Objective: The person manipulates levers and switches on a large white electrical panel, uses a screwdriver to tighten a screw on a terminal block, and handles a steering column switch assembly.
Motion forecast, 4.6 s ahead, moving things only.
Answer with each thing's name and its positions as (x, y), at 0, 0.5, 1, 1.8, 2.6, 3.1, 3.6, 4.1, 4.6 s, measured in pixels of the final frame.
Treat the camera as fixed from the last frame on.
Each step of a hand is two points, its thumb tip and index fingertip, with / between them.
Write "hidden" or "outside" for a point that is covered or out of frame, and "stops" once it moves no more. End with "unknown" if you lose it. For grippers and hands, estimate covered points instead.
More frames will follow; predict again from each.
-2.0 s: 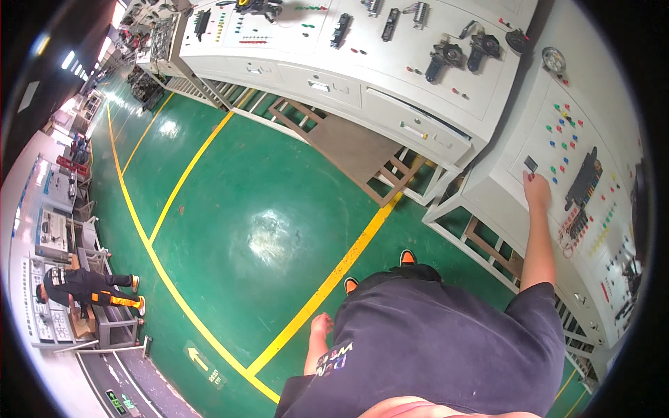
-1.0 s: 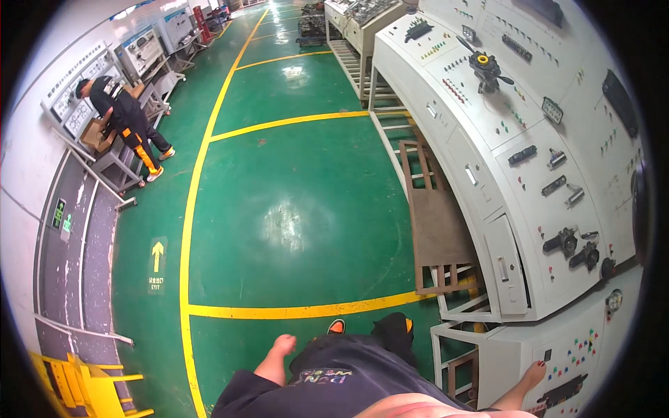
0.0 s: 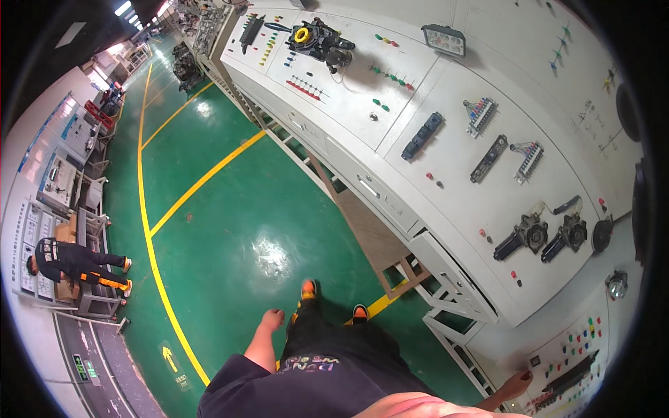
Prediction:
red-handled screwdriver: (526, 376) (469, 301) (335, 165) (324, 43) (336, 68) (352, 71) (352, 57) (343, 56) (342, 64)
left hand: (283, 312)/(284, 316) (270, 284)/(273, 288) (244, 164)/(245, 165) (288, 26)/(290, 20) (289, 8)/(289, 1) (281, 7)/(281, 15) (289, 4)/(287, 11) (282, 12)/(280, 17) (275, 22)/(272, 26)
right hand: (531, 369)/(531, 371) (502, 371)/(503, 375) (324, 168)/(328, 170) (327, 41)/(337, 34) (342, 59)/(359, 54) (368, 57)/(378, 49) (369, 44)/(374, 35) (355, 45)/(363, 33) (352, 55)/(361, 45)

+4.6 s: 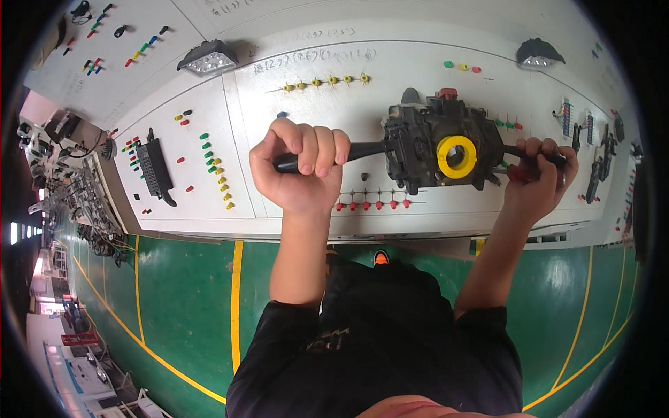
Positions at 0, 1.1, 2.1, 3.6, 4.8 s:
red-handled screwdriver: (521, 173) (513, 188) (515, 186) (524, 166) (526, 158)
black steering column switch with two levers and yellow ring: (443, 146) (442, 149) (447, 153) (418, 151) (429, 149)
left hand: (269, 134)/(289, 152) (262, 146)/(286, 166) (267, 146)/(289, 166) (257, 116)/(270, 138) (281, 69)/(288, 95)
right hand: (541, 158)/(561, 146) (535, 177)/(560, 167) (536, 178)/(560, 167) (535, 151)/(555, 141) (542, 139)/(554, 113)

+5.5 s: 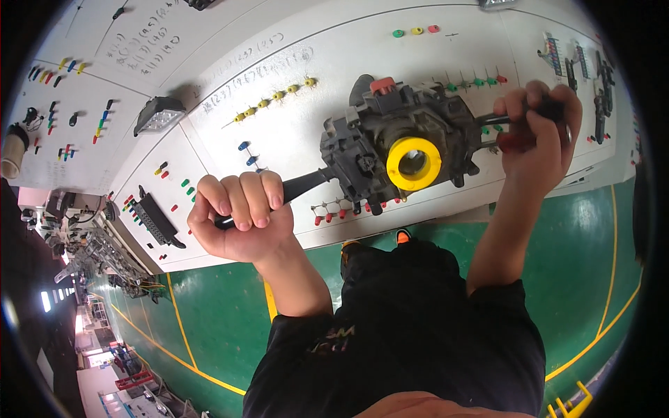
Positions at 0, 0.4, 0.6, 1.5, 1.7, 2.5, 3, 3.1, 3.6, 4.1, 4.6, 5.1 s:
red-handled screwdriver: (513, 139) (513, 139) (513, 131) (516, 141) (514, 128) (515, 144) (514, 143) (513, 144) (516, 155) (541, 213) (250, 267) (201, 224)
black steering column switch with two levers and yellow ring: (402, 146) (403, 143) (400, 141) (384, 145) (386, 142) (391, 143) (391, 146) (390, 147) (416, 129) (415, 113) stops
left hand: (196, 200)/(219, 214) (185, 141)/(204, 163) (185, 153)/(206, 173) (196, 197)/(214, 212) (185, 180)/(206, 199) (332, 308)/(325, 277) (381, 228)/(392, 196) (380, 227)/(392, 195) (397, 243)/(400, 187) (326, 276)/(323, 271) (331, 343)/(329, 343) (334, 353)/(346, 353)
right hand: (533, 119)/(549, 85) (536, 112)/(551, 79) (530, 101)/(537, 61) (531, 116)/(542, 74) (529, 101)/(534, 60) (533, 122)/(551, 104) (532, 125)/(555, 106) (532, 126)/(554, 106) (532, 133)/(556, 124) (569, 183)/(568, 163) (238, 266)/(241, 259) (199, 240)/(210, 220)

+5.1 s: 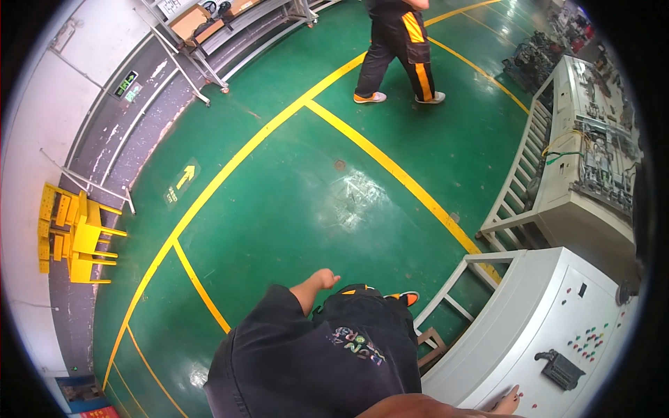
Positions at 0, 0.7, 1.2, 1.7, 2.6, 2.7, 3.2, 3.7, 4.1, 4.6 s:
red-handled screwdriver: (516, 396) (515, 407) (511, 402) (510, 404) (511, 400) (519, 392) (557, 313) (557, 311) (556, 311) (614, 305)
left hand: (341, 278)/(330, 286) (427, 226)/(419, 228) (559, 248)/(557, 249) (563, 295)/(563, 288) (561, 299)/(560, 290) (561, 301)/(558, 292) (553, 297)/(555, 295) (553, 302)/(552, 298) (555, 301)/(553, 299) (597, 193)/(595, 193)
right hand: (518, 383)/(512, 393) (523, 397)/(514, 404) (519, 397)/(508, 404) (517, 399)/(509, 404) (519, 396)/(509, 402) (528, 387)/(519, 393) (559, 307)/(553, 317) (559, 309)/(555, 317) (558, 310)/(555, 318) (599, 281)/(603, 279)

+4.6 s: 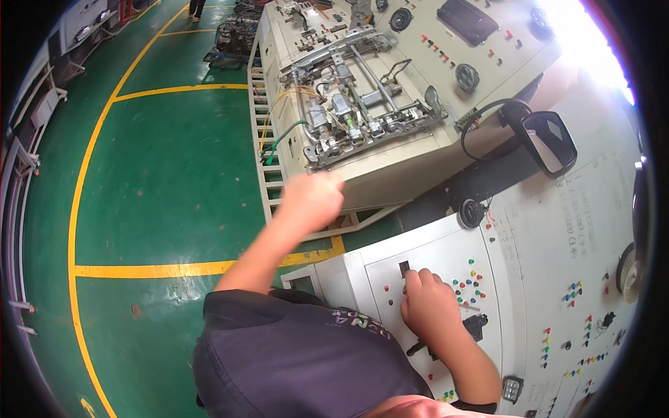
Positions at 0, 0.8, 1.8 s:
red-handled screwdriver: (458, 304) (460, 262) (261, 310)
left hand: (332, 196)/(330, 195) outside outside
right hand: (410, 297)/(417, 290) (378, 328)/(400, 327) (295, 346)/(294, 362)

